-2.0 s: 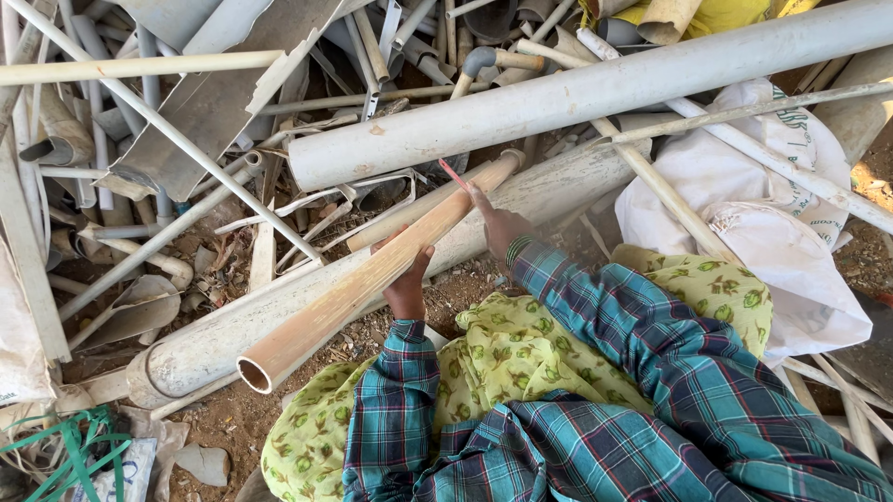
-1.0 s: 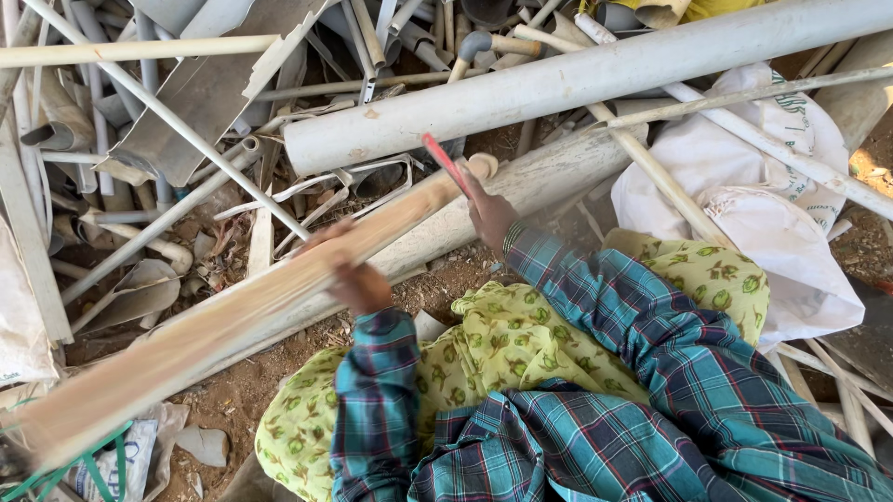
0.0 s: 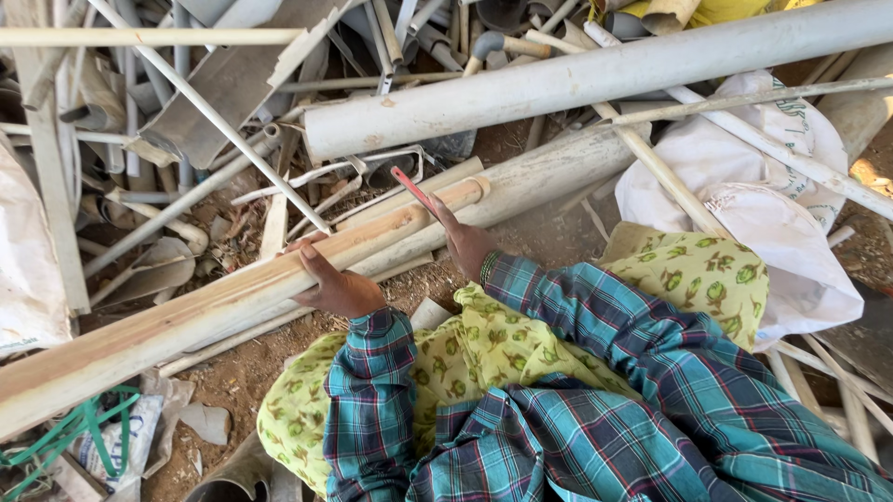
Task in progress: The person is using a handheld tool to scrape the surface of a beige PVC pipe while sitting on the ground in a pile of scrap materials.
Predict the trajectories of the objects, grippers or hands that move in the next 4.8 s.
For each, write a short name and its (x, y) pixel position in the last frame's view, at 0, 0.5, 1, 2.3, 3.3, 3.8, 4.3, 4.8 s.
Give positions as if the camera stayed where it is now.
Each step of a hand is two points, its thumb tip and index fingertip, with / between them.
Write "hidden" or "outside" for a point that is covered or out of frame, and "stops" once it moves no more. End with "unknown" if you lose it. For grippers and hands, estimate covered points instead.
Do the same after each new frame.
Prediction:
long beige PVC pipe: (272, 283) (275, 286) (271, 285) (278, 280) (278, 283) (277, 267) (267, 267) (284, 248)
red scraper blade: (416, 192) (439, 185) (478, 177) (470, 184) (445, 184) (468, 185) (454, 192) (445, 189)
left hand: (304, 252)/(285, 252) (312, 254)/(297, 257) (302, 253)/(278, 295) (330, 274)/(292, 253) (347, 279)/(312, 252) (316, 255)/(284, 239) (296, 254)/(258, 250) (304, 229)/(284, 222)
right hand: (452, 229)/(447, 196) (460, 223)/(456, 192) (475, 201)/(476, 174) (472, 212)/(473, 188) (465, 214)/(461, 184) (474, 216)/(480, 191) (469, 218)/(470, 183) (452, 218)/(447, 181)

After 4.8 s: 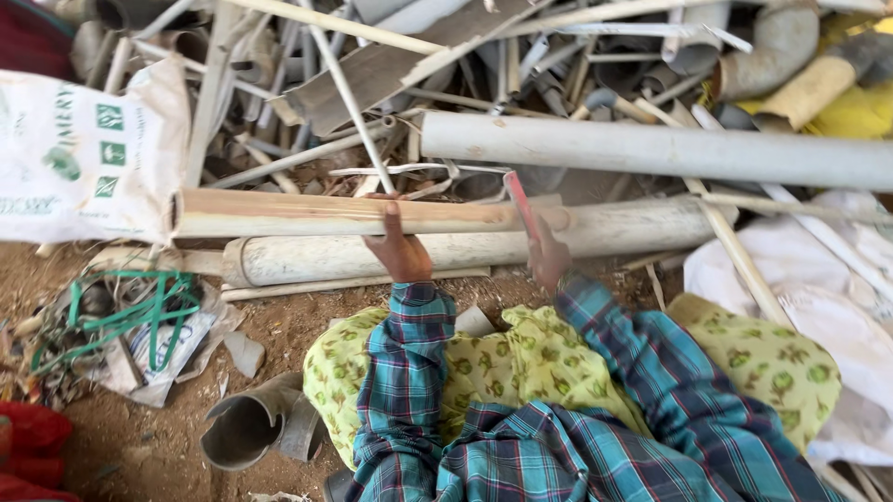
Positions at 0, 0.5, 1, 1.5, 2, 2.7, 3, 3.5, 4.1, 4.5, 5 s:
long beige PVC pipe: (370, 218) (373, 214) (373, 228) (377, 240) (376, 226) (386, 237) (388, 241) (393, 241) (406, 262) (393, 256) (381, 244)
red scraper blade: (522, 206) (501, 204) (458, 212) (476, 205) (496, 212) (487, 195) (458, 206) (518, 193) (469, 206) (466, 202) (479, 192)
left hand: (393, 205)/(375, 196) (422, 214)/(404, 195) (430, 236)/(415, 215) (440, 248)/(428, 223) (380, 212)/(360, 203) (405, 229)/(383, 215) (407, 239)/(391, 224) (409, 249)/(394, 229) (442, 265)/(425, 235) (422, 254)/(401, 234) (386, 236)/(375, 229)
right hand: (522, 234)/(526, 199) (507, 239)/(502, 201) (491, 251)/(492, 212) (496, 248)/(501, 213) (502, 249)/(508, 211) (496, 239)/(507, 202) (494, 240)/(490, 202) (524, 232)/(524, 203) (501, 230)/(501, 190) (498, 228)/(497, 189) (501, 235)/(503, 203)

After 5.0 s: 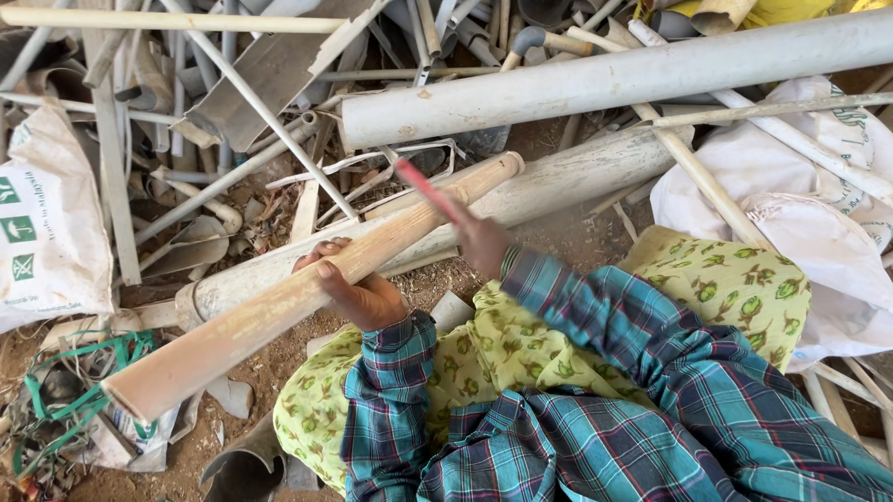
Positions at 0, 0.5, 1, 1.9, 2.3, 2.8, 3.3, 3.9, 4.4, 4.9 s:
long beige PVC pipe: (324, 279) (325, 276) (327, 273) (343, 287) (342, 296) (350, 295) (362, 289) (386, 293) stops
red scraper blade: (427, 190) (448, 181) (444, 190) (420, 216) (422, 213) (427, 199) (423, 203) (438, 185) (437, 184) (445, 184)
left hand: (326, 271)/(314, 263) (329, 266)/(317, 259) (339, 277)/(324, 254) (372, 310)/(357, 270) (385, 311)/(365, 271) (392, 315)/(376, 271) (409, 304)/(390, 265) (438, 306)/(417, 267) stops
right hand: (459, 231)/(454, 196) (466, 225)/(464, 187) (470, 232)/(467, 196) (466, 233)/(455, 195) (463, 227)/(448, 183) (480, 219)/(462, 185) (459, 221)/(445, 194) (475, 202)/(467, 172) (475, 211)/(468, 183) (475, 213)/(470, 184)

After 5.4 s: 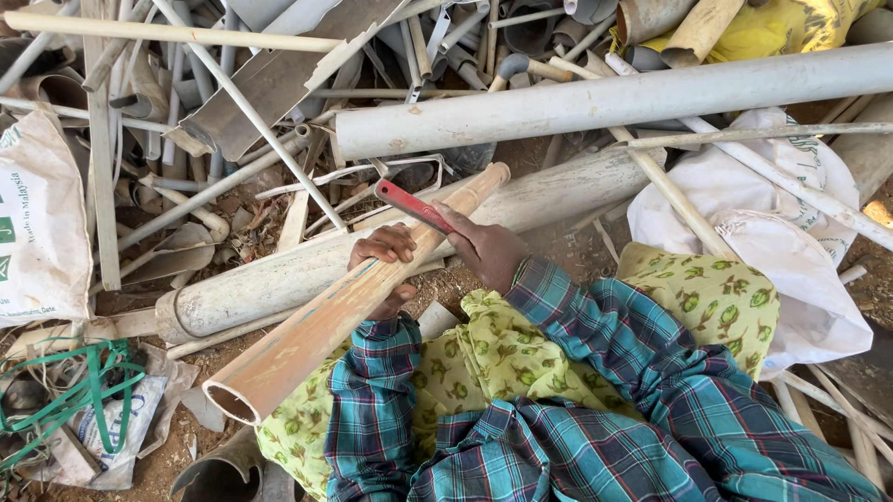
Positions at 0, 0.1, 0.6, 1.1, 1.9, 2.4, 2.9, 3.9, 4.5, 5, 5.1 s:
long beige PVC pipe: (363, 286) (365, 287) (382, 280) (283, 288) (257, 291) (252, 287) (266, 277) (265, 268) (250, 280) stops
red scraper blade: (414, 206) (432, 191) (451, 185) (445, 189) (453, 202) (447, 207) (444, 192) (471, 187) (438, 193) (442, 190) (472, 185)
left hand: (416, 293)/(390, 258) (419, 297)/(393, 261) (436, 283)/(411, 252) (323, 270)/(300, 253) (275, 270)/(257, 260) (250, 266)/(242, 264) (299, 246)/(280, 244) (313, 239)/(298, 226) (300, 241)/(286, 235) stops
right hand: (457, 222)/(448, 187) (463, 222)/(458, 191) (469, 210)/(464, 184) (462, 217)/(456, 185) (461, 225)/(455, 197) (465, 229)/(465, 203) (467, 223)/(463, 191) (477, 215)/(475, 183) (468, 212)/(463, 180) (473, 213)/(471, 185) (476, 210)/(476, 179)

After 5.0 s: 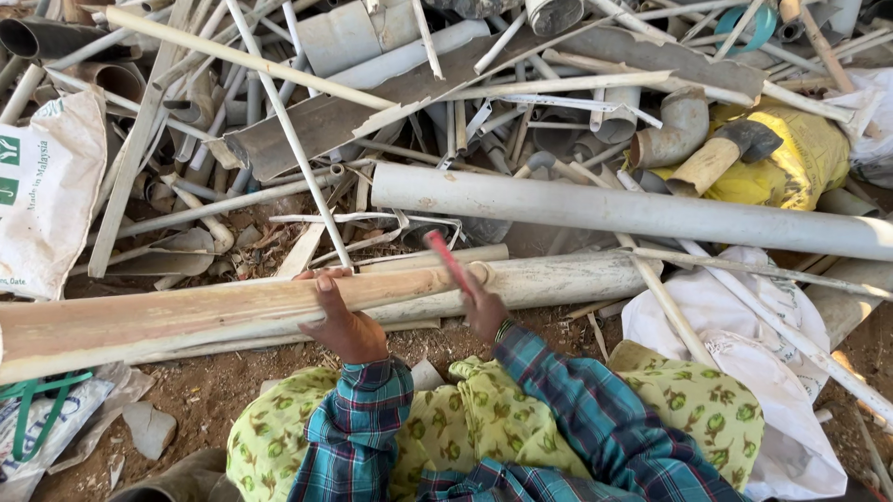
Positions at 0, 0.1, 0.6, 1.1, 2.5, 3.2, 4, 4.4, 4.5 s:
long beige PVC pipe: (265, 307) (265, 309) (295, 308) (318, 312) (295, 326) (350, 303) (318, 308) stops
red scraper blade: (449, 262) (478, 263) (473, 266) (444, 283) (464, 274) (474, 272) (476, 274) (467, 272) (451, 272)
left hand: (324, 282)/(308, 275) (324, 282)/(310, 276) (308, 282)/(293, 281) (313, 301)/(277, 292) (332, 306)/(306, 292) (336, 301)/(303, 294) (352, 300)/(297, 301) (357, 291)/(314, 281) (362, 288)/(318, 278)
right hand: (474, 290)/(477, 263) (478, 287)/(483, 259) (473, 293)/(479, 272) (466, 304)/(467, 273) (465, 309)/(468, 282) (474, 299)/(476, 275) (476, 306)/(477, 275) (476, 297)/(481, 269) (469, 295)/(471, 263)

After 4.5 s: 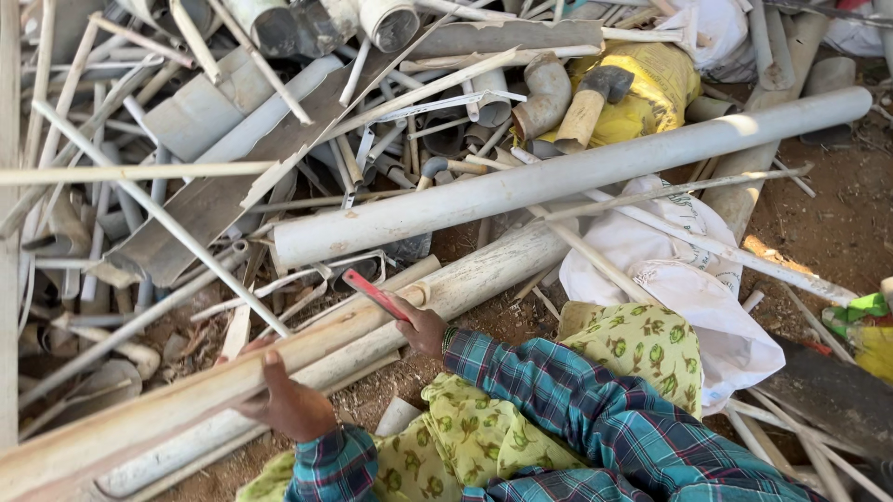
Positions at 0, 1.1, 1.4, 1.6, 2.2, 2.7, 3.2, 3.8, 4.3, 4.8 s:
long beige PVC pipe: (230, 386) (234, 343) (237, 342) (248, 347) (242, 313) (223, 312) (312, 248) (419, 269) (417, 276) (409, 236)
red scraper blade: (377, 296) (407, 288) (406, 281) (400, 289) (438, 257) (429, 269) (393, 255) (484, 292) (485, 292) (469, 269)
left hand: (266, 350)/(220, 355) (331, 313)/(290, 306) (316, 316)/(263, 305) (307, 313)/(259, 299) (287, 289)/(250, 283) (312, 287)/(278, 287) (362, 272)/(339, 270) outside/(212, 494) outside outside
right hand: (402, 311)/(394, 280) (427, 310)/(416, 279) (432, 309)/(421, 278) (429, 312)/(419, 281) (451, 289)/(450, 280) (446, 300)/(443, 290) (409, 313)/(409, 266) (405, 300)/(399, 263) (405, 288)/(398, 259) (427, 239)/(422, 219)

